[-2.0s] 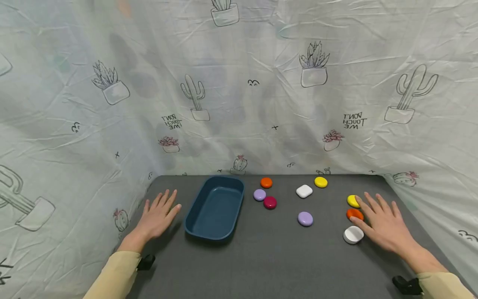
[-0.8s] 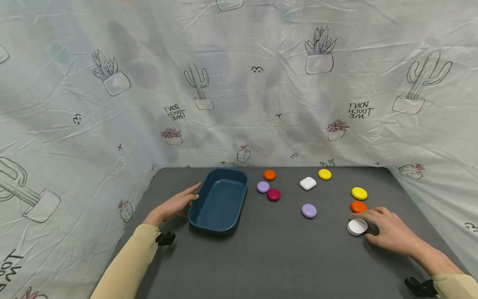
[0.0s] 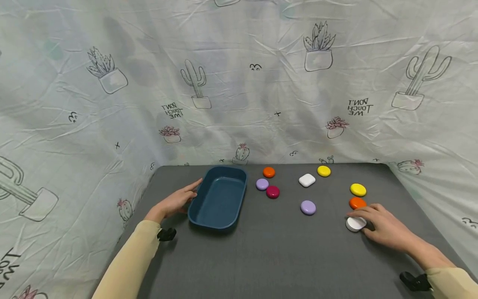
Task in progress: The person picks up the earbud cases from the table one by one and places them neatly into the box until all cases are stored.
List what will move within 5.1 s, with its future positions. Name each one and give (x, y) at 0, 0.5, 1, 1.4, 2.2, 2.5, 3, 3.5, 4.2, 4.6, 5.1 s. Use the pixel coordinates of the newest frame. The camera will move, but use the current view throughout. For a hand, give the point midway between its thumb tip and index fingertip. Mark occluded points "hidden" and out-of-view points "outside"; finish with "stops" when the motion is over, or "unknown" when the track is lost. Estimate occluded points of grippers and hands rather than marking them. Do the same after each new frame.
dark blue plastic box: (218, 198) (220, 203) (228, 214) (233, 217) stops
white oval earbud case: (356, 223) (356, 222) (351, 221) (350, 221) (350, 221) (350, 220) (350, 221) (340, 212) (289, 193) (265, 190) (240, 196)
left hand: (195, 187) (196, 194) (202, 206) (206, 208) stops
right hand: (355, 224) (355, 225) (348, 226) (346, 224) (346, 223) (346, 223) (347, 222) (337, 214) (286, 196) (262, 192) (237, 198)

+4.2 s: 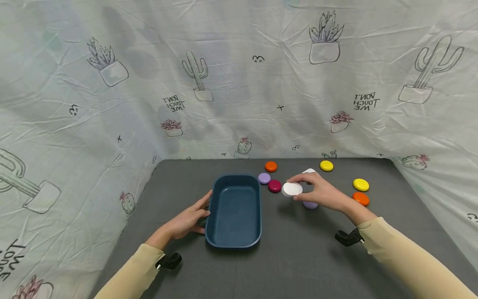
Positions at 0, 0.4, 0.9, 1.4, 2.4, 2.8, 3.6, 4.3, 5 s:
white oval earbud case: (292, 189) (268, 186) (243, 192) (233, 207) (234, 216) stops
right hand: (289, 192) (265, 188) (240, 194) (230, 211) (247, 198) (267, 190) (327, 189) (361, 196) (361, 202)

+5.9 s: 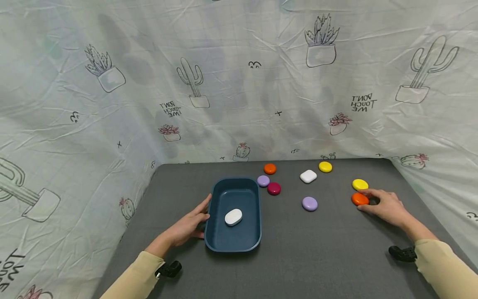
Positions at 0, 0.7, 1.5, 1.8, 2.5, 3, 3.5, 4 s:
round orange earbud case: (360, 199) (364, 202) (317, 193) (298, 194) (265, 192) (248, 197) (231, 206) (228, 206)
right hand: (359, 199) (361, 202) (314, 195) (294, 196) (260, 194) (242, 200) (227, 209) (224, 209)

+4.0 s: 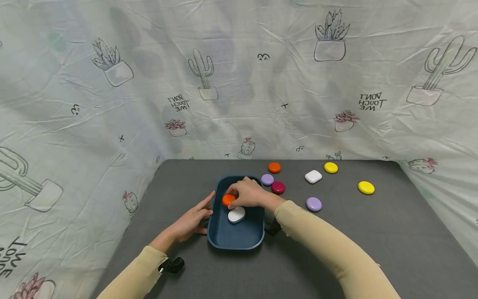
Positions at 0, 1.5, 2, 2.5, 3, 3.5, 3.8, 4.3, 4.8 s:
right hand: (225, 203) (285, 180) (326, 178) (358, 175) (367, 180) (364, 183) stops

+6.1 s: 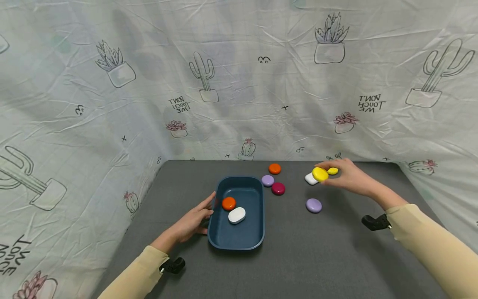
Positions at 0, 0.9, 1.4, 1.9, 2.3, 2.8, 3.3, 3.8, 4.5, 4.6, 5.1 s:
round yellow earbud case: (320, 174) (263, 185) (249, 194) (249, 202) (252, 210) stops
right hand: (317, 177) (260, 188) (245, 197) (246, 205) (247, 205) (253, 195) (277, 187) (297, 182) (309, 201) (310, 203) (312, 210)

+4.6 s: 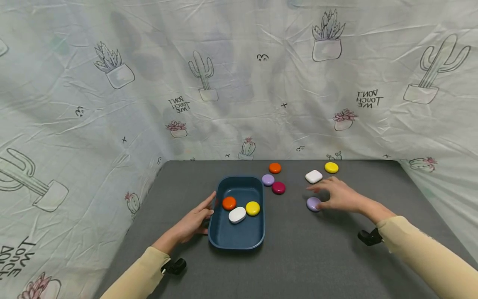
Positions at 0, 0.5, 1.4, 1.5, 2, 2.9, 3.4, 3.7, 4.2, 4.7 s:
round lavender earbud case: (314, 203) (314, 203) (314, 204) (314, 204) (314, 204) (289, 197) (271, 196) (261, 201) (252, 211) (250, 216)
right hand: (310, 199) (312, 206) (311, 206) (311, 206) (311, 206) (287, 200) (268, 199) (258, 203) (249, 215) (248, 219)

